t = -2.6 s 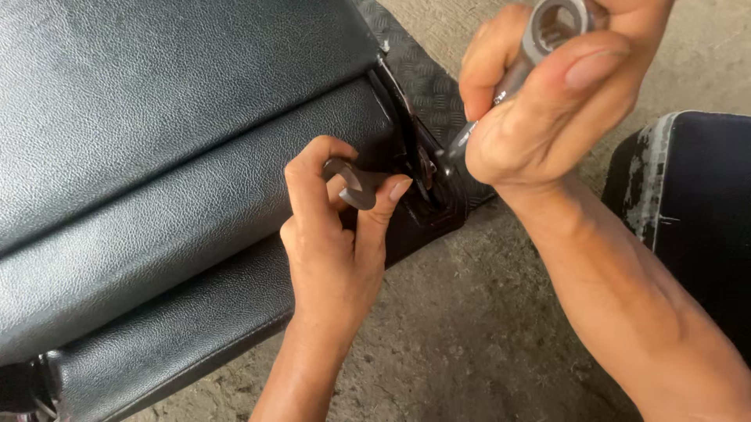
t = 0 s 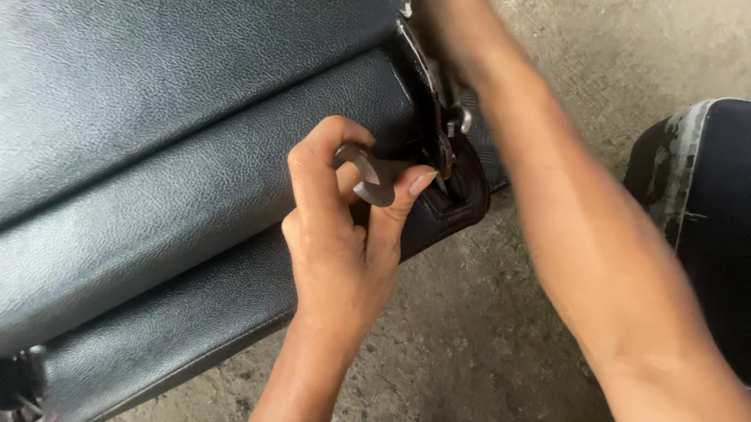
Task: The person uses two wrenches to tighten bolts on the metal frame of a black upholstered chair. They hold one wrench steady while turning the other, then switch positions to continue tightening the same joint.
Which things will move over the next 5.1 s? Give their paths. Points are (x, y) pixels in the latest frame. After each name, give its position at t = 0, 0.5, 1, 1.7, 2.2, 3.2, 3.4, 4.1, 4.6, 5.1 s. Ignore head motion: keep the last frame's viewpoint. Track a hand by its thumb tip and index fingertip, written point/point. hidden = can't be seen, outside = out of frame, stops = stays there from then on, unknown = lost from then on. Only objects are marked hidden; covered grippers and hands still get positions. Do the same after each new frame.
dull double open-end wrench: (385, 175) (388, 173) (385, 178) (365, 159) (363, 158) (368, 161) (369, 163) (370, 155) (370, 160) (384, 176)
shiny ratcheting combination wrench: hidden (556, 70) (505, 87) (461, 102) (547, 175) hidden hidden (567, 186) (560, 51) (460, 39)
left hand: (424, 168)/(350, 133) (427, 165)/(360, 127) (422, 174)/(349, 145) (390, 148)/(330, 121) (392, 146)/(330, 119) (399, 150)/(331, 120) (397, 153)/(334, 124) (399, 144)/(339, 118) (402, 149)/(342, 121) (421, 170)/(363, 137)

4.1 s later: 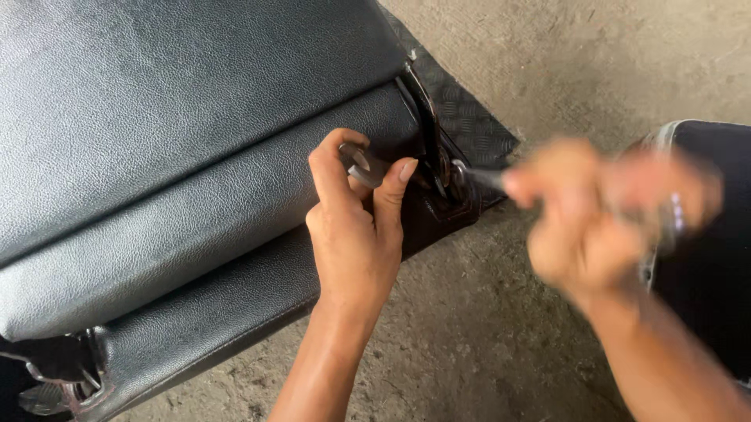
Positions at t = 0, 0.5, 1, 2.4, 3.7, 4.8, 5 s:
dull double open-end wrench: (380, 170) (380, 174) (393, 186) (381, 137) stops
shiny ratcheting combination wrench: (540, 190) (528, 88) (452, 78) (462, 83) (528, 90) (460, 86) (553, 129)
left hand: (404, 161)/(355, 140) (407, 164)/(357, 142) (423, 181)/(375, 155) (414, 132)/(351, 86) (420, 134)/(356, 100) stops
right hand: (558, 174)/(573, 149) (579, 28)/(553, 14) outside/(439, 58) (452, 10)/(451, 77) (589, 20)/(557, 45) (460, 33)/(455, 88) (525, 137)/(508, 168)

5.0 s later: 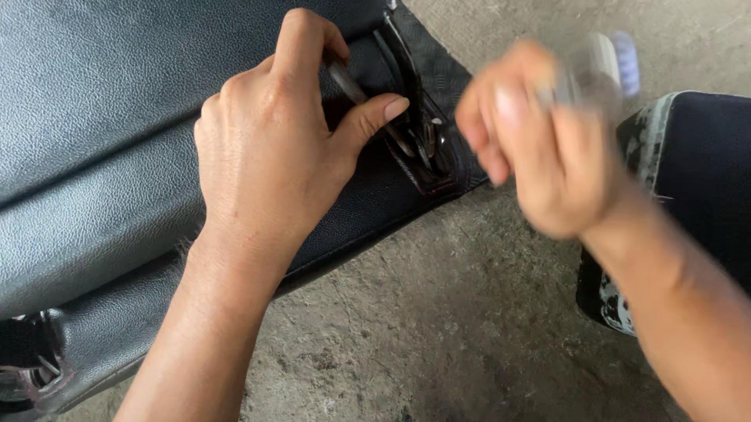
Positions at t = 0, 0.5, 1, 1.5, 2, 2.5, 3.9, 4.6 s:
dull double open-end wrench: (361, 101) (360, 100) (353, 142) (350, 169) (347, 201) hidden (157, 59) (129, 21)
shiny ratcheting combination wrench: (546, 91) (563, 93) (505, 54) (561, 69) (445, 236) (456, 306) (425, 247) (546, 134)
left hand: (402, 102)/(328, 58) (396, 100)/(324, 60) (401, 136)/(343, 105) (383, 166)/(327, 147) (362, 241)/(299, 229) (308, 270)/(269, 318) outside (383, 244)/(383, 225)
right hand: (515, 100)/(496, 137) (596, 73)/(545, 92) outside/(497, 70) (623, 21)/(557, 58) (438, 250)/(430, 188) (464, 300)/(434, 243) (440, 255)/(417, 176) (532, 124)/(506, 141)

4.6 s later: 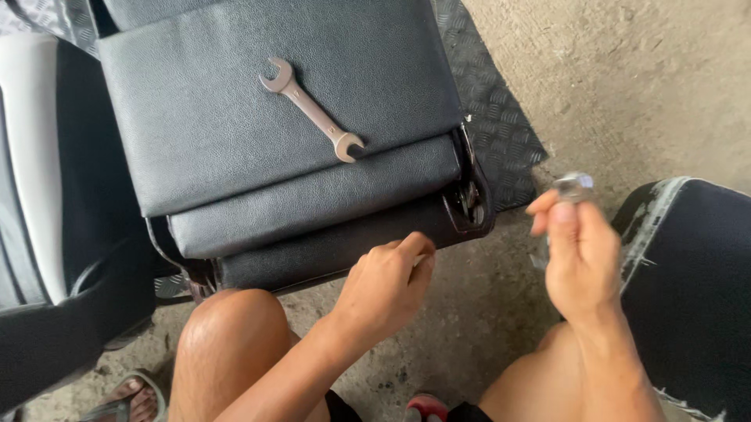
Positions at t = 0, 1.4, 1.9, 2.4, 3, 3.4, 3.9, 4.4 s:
shiny ratcheting combination wrench: (557, 217) (522, 239) (522, 234) (529, 211) (530, 192) (533, 205) (531, 224) (576, 236)
left hand: (428, 261)/(430, 246) (427, 261)/(453, 224) (484, 318)/(484, 315) (469, 310)/(465, 312) (486, 265)/(477, 265) (513, 242)/(530, 262) (546, 210)/(548, 243) (555, 213)/(570, 234)
right hand: (549, 210)/(530, 212) (524, 232)/(525, 231) (512, 224)/(512, 218) (513, 205)/(514, 202) (509, 190)/(510, 182) (564, 228)/(582, 188) (608, 261)/(616, 233) (298, 110)/(326, 71)

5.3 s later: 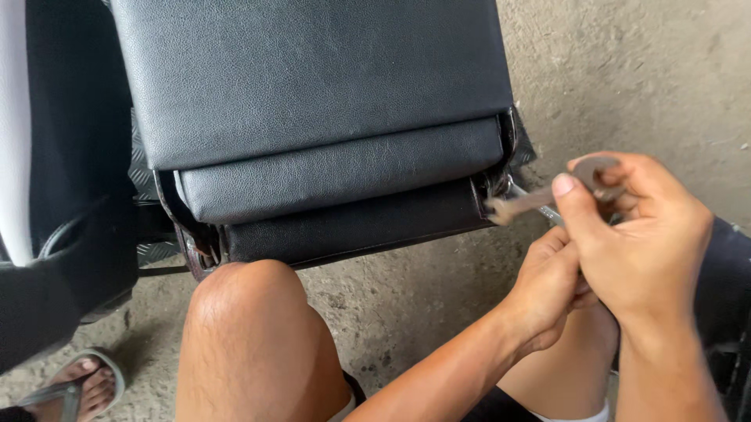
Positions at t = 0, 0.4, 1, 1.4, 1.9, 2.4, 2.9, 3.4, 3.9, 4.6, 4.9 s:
dull double open-end wrench: (549, 193) (537, 195) (517, 200) (505, 167) (524, 138) outside (445, 296) (414, 205) (488, 165) (474, 178) (504, 159)
shiny ratcheting combination wrench: (546, 211) (542, 214) (517, 193) (535, 208) (560, 229) (553, 231) (553, 231) (542, 232) (543, 189) stops
left hand: (595, 232)/(598, 247) (583, 236)/(590, 242) (593, 256)/(593, 270) (594, 249)/(586, 271) (593, 233)/(577, 270) (523, 254)/(518, 260) (448, 293)/(441, 280) (444, 199)/(430, 199) (509, 170)/(490, 167) (495, 186)/(480, 175) (508, 173)/(488, 158)
right hand: (564, 180)/(584, 164) (557, 193)/(578, 174) (525, 197)/(537, 184) (498, 159)/(512, 142) (540, 91)/(545, 77) (682, 307)/(682, 289) (497, 334)/(559, 288) (547, 252)/(549, 231) (559, 184)/(548, 186) (560, 192)/(545, 190) (560, 191)/(548, 190)

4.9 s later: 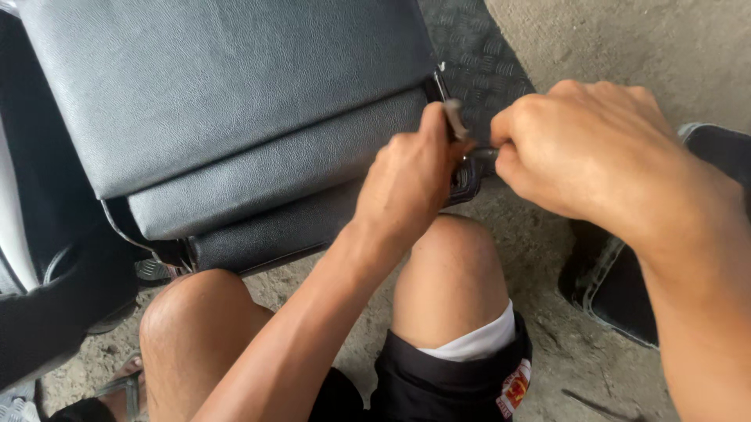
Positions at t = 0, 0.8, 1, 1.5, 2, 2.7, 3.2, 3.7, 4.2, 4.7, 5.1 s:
dull double open-end wrench: (456, 127) (405, 160) (430, 140) (444, 175) (455, 202) (371, 209) (378, 212) (399, 196) (407, 180) (424, 187) (406, 149)
shiny ratcheting combination wrench: (498, 157) (492, 150) (493, 149) (494, 157) (500, 162) (480, 113) (468, 84) (483, 105) (459, 106) (487, 119) (520, 134)
left hand: (464, 141)/(441, 128) (424, 168)/(401, 141) (450, 149)/(424, 114) (464, 175)/(449, 148) (461, 243)/(468, 214) (376, 211)/(359, 210) (396, 216)/(379, 210) (413, 201)/(394, 193) (429, 183)/(406, 163) (436, 176)/(418, 163) (427, 156)/(396, 123)
right hand: (520, 153)/(514, 153) (518, 148)/(512, 151) (517, 147)/(513, 150) (511, 158)/(510, 158) (510, 161)/(513, 164) (495, 109)/(495, 109) outside outside/(476, 45) outside outside (569, 75)/(526, 92)

